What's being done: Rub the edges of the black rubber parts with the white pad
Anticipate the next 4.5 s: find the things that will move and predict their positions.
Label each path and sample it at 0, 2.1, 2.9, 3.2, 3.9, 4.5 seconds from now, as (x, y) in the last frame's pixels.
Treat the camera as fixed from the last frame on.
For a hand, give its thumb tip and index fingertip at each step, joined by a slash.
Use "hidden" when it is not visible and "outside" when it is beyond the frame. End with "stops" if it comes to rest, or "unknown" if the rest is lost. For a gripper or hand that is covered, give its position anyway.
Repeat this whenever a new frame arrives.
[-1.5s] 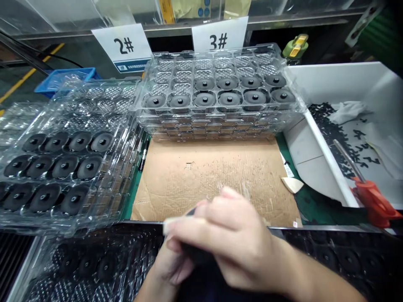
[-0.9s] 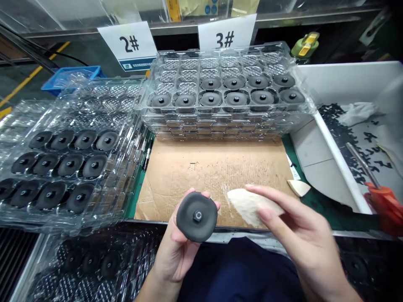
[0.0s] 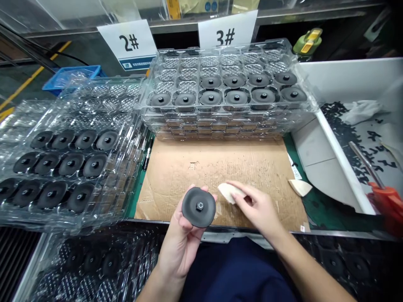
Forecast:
black rubber disc part: (199, 207) (202, 244) (188, 214) (192, 212) (194, 209) (195, 230)
white wedge-shaped pad: (230, 193) (181, 227) (221, 221) (226, 210) (181, 213) (224, 181)
left hand: (185, 215)/(193, 189) (192, 233)/(208, 214) (180, 223)/(184, 194) (181, 222)/(186, 191) (189, 223)/(192, 198) (182, 240)/(194, 203)
right hand: (234, 197)/(226, 185) (215, 238)/(188, 227) (230, 222)/(210, 214) (233, 211)/(223, 201) (205, 231)/(184, 212) (228, 184)/(216, 175)

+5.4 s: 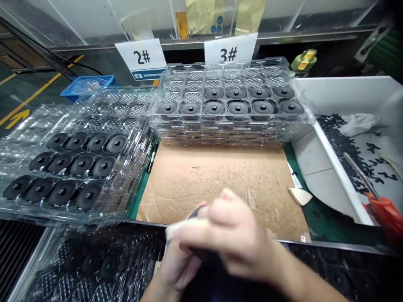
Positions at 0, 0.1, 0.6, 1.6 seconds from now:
black rubber disc part: (201, 239) (195, 226) (198, 220) (187, 220)
white wedge-shaped pad: (180, 228) (214, 195) (229, 202) (220, 195)
left hand: (194, 233)/(211, 206) (184, 234)/(199, 203) (190, 232)/(194, 202) (166, 226)/(186, 197)
right hand: (210, 229)/(187, 226) (224, 201)/(207, 197) (229, 213)/(218, 193) (227, 197)/(220, 186)

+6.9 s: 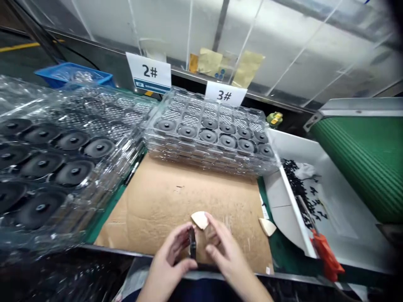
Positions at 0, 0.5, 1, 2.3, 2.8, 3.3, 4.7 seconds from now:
black rubber disc part: (192, 243) (153, 230) (171, 243) (223, 272) (216, 265) (200, 265) hidden
white wedge-shaped pad: (200, 220) (201, 215) (170, 262) (205, 244) (228, 227) (183, 246) (186, 236)
left hand: (193, 256)/(189, 225) (137, 234)/(151, 210) (165, 249)/(173, 222) (220, 260)/(229, 254) (207, 261)/(220, 240) (193, 263)/(196, 228) unknown
right hand: (207, 245)/(206, 216) (198, 225)/(195, 212) (172, 258)/(156, 249) (239, 250)/(222, 248) (233, 237)/(223, 223) (218, 250)/(199, 244) (215, 233)/(199, 230)

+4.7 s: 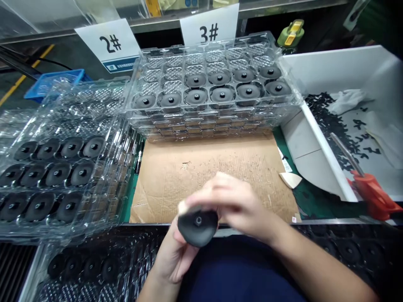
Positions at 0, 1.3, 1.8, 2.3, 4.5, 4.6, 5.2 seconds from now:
black rubber disc part: hidden hidden (183, 224) hidden hidden (196, 235) (190, 218)
white wedge-shaped pad: (185, 207) (167, 246) (215, 194) (171, 227) (167, 246) (164, 230) (205, 201)
right hand: (209, 201)/(191, 201) (203, 245)/(181, 238) (220, 197)/(209, 191) (196, 242)/(174, 226) (188, 246)/(169, 238) (195, 225)/(171, 227) (213, 209)/(199, 191)

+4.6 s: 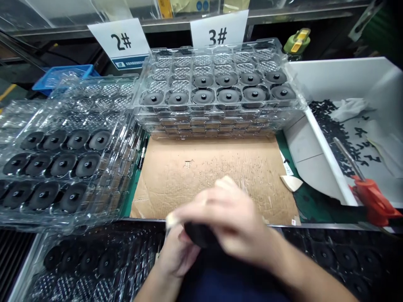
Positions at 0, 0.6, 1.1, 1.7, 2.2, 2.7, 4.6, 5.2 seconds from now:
black rubber disc part: (200, 230) (195, 213) (192, 218) (189, 213) (194, 215) (197, 221) (217, 266) (205, 244)
white wedge-shaped pad: (174, 220) (213, 196) (201, 237) (228, 195) (228, 195) (227, 196) (201, 212) (221, 198)
left hand: (193, 229)/(199, 206) (184, 223)/(191, 194) (188, 229)/(190, 196) (168, 219)/(186, 192) (174, 218)/(192, 194) (178, 228)/(195, 198) (213, 255)/(231, 236) (180, 226)/(218, 221)
right hand: (203, 217)/(180, 218) (218, 204)/(206, 186) (207, 242)/(186, 239) (232, 196)/(226, 188) (232, 197)/(226, 189) (232, 197)/(226, 189) (215, 225)/(197, 224) (228, 197)/(219, 187)

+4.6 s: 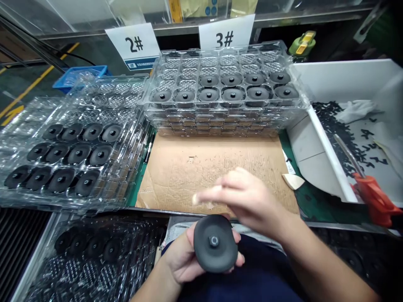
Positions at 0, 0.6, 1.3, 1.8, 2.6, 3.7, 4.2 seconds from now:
black rubber disc part: (215, 243) (205, 225) (207, 210) (211, 223) (234, 208) (231, 226) (232, 214)
white wedge-shaped pad: (203, 200) (223, 193) stops
left hand: (212, 234)/(230, 220) (183, 209)/(218, 206) (213, 227)/(184, 184) (225, 247)/(200, 182) (245, 239)/(217, 172) (243, 266)/(222, 180) (238, 251)/(215, 178)
right hand: (215, 207)/(198, 206) (229, 190)/(220, 180) (231, 206)/(225, 199) (223, 231)/(213, 219) (247, 220)/(244, 216) (245, 237)/(243, 236) (258, 214)/(255, 218)

